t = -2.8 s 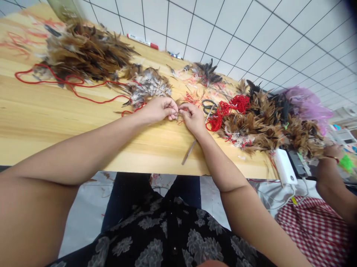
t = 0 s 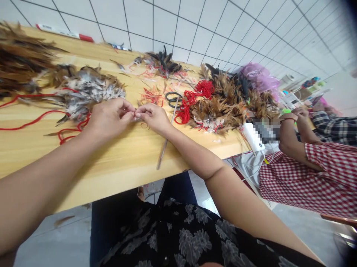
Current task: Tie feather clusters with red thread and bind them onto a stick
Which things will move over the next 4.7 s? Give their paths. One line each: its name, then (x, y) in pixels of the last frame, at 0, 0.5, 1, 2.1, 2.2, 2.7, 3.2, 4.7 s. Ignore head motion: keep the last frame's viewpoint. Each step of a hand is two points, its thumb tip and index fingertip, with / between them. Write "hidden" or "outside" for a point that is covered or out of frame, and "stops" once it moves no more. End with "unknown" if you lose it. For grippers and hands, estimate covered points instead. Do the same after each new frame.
small brown feather cluster: (137, 115) (136, 115) (134, 117) (141, 114) (141, 115) (140, 114) (138, 120) (130, 97)
left hand: (130, 113)/(133, 113) (133, 110)/(135, 115) (132, 110)/(131, 115) (134, 120)/(133, 124) (135, 121)/(133, 125) (136, 122)/(133, 120) (142, 126)/(136, 114) unknown
right hand: (136, 114)/(132, 116) (133, 115)/(133, 115) (127, 119)/(132, 115) (141, 111)/(138, 115) (141, 111)/(139, 115) (137, 113)/(138, 114) (128, 107)/(130, 115) (138, 112)/(138, 113)

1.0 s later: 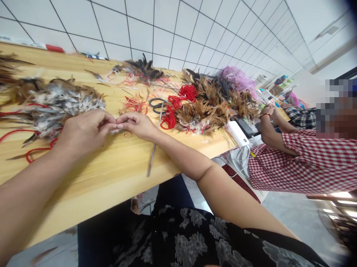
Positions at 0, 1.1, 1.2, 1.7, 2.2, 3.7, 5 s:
small brown feather cluster: (116, 127) (124, 124) (124, 124) (123, 124) (121, 130) (110, 107) (101, 105)
left hand: (113, 120)/(114, 125) (117, 130)/(116, 134) (118, 131)/(116, 135) (119, 132)/(116, 131) (126, 135)/(118, 124) unknown
right hand: (110, 130)/(114, 125) (124, 120)/(122, 124) (125, 120)/(123, 124) (120, 122)/(122, 123) (107, 118)/(112, 125) (121, 122)/(121, 123) (149, 91)/(160, 100)

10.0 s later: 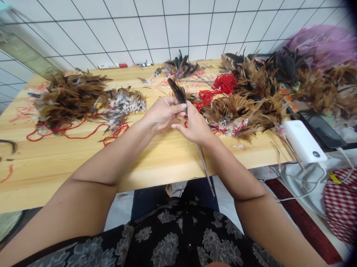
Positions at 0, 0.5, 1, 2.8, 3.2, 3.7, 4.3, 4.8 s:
thin wooden stick: (201, 151) (204, 142) (195, 152) (184, 150) (184, 150) (183, 152) (182, 156) (183, 156)
black feather cluster: (178, 92) (172, 88) (176, 90) (193, 91) (190, 80) (189, 84) (186, 87) (180, 91)
black and brown feather cluster: hidden hidden (180, 66) hidden (183, 84) (182, 89) (180, 92) (177, 91)
left hand: (194, 106)/(183, 106) (191, 98)/(182, 102) (193, 105)/(182, 106) unknown
right hand: (165, 127)/(178, 102) (178, 102)/(180, 102) (174, 102)/(180, 115) (182, 105)/(185, 113) (176, 102)/(181, 113) (177, 107)/(183, 117) (176, 113)/(181, 120) (175, 112)/(182, 120)

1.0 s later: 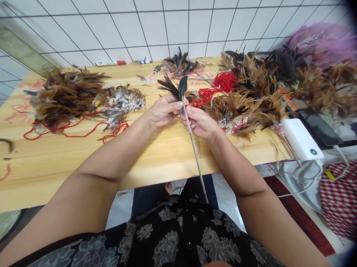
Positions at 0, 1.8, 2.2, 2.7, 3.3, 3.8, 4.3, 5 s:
thin wooden stick: (195, 150) (184, 148) (184, 148) (183, 150) (182, 154) (183, 154) (183, 152) (178, 154)
black feather cluster: (176, 88) (193, 89) (190, 78) (189, 82) (186, 85) (180, 89) (177, 91) (182, 93)
black and brown feather cluster: (180, 63) hidden (183, 82) (182, 87) (180, 90) (177, 89) (181, 90) (185, 93)
right hand: (174, 100)/(180, 113) (182, 103)/(185, 111) (176, 100)/(181, 111) (176, 106)/(182, 115) (176, 111)/(181, 118) (175, 111)/(182, 118) (176, 107)/(177, 115) (167, 107)/(177, 118)

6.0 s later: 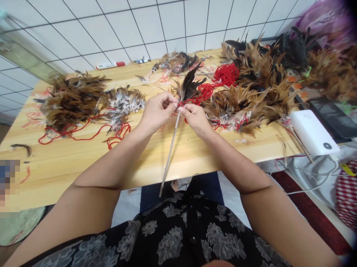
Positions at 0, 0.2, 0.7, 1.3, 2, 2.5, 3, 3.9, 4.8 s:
thin wooden stick: (170, 151) (165, 152) (161, 150) (167, 153) (170, 154) (171, 154) (173, 155) (170, 158) (171, 158)
black feather cluster: (188, 87) (191, 89) (192, 94) (191, 93) (188, 92) (186, 91) (185, 95) (184, 95) (182, 95)
black and brown feather cluster: (190, 85) (192, 87) (194, 94) (193, 92) (190, 91) (188, 90) (187, 94) (187, 95) (184, 94)
glossy dark green feather: (190, 61) (190, 61) (190, 61) (190, 61) (181, 42) (177, 80) (176, 83) (177, 82) (178, 85)
left hand: (175, 108)/(175, 105) (177, 110)/(176, 106) (178, 112)/(177, 108) (173, 78)/(173, 76) (178, 67)/(177, 61) (185, 105)/(174, 106) (178, 110)/(170, 105) (170, 108)/(167, 106) (175, 109)/(169, 104)
right hand: (165, 102)/(184, 114) (165, 102)/(182, 115) (169, 106)/(182, 114) (179, 106)/(181, 112) unknown

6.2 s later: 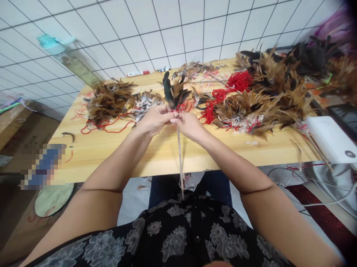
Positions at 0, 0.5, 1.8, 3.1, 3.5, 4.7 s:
thin wooden stick: (180, 156) (173, 155) (181, 157) (186, 159) (187, 157) (196, 143)
black feather cluster: (178, 93) (165, 93) (169, 99) (163, 103) (157, 106) (163, 89)
black and brown feather cluster: (180, 92) (167, 92) (169, 96) (164, 100) (161, 102) (168, 90)
glossy dark green feather: (167, 88) (153, 90) (160, 95) (154, 96) (152, 94) (163, 73)
long red cord: (110, 131) (110, 131) (125, 126) (48, 115) hidden hidden
left hand: (184, 118)/(172, 116) (173, 114)/(163, 115) (130, 124)/(129, 123) outside/(1, 105) unknown
right hand: (169, 119)/(173, 124) (150, 110)/(170, 119) (171, 119)/(171, 121) (166, 123)/(171, 122) (161, 127)/(173, 120) (167, 106)/(181, 107)

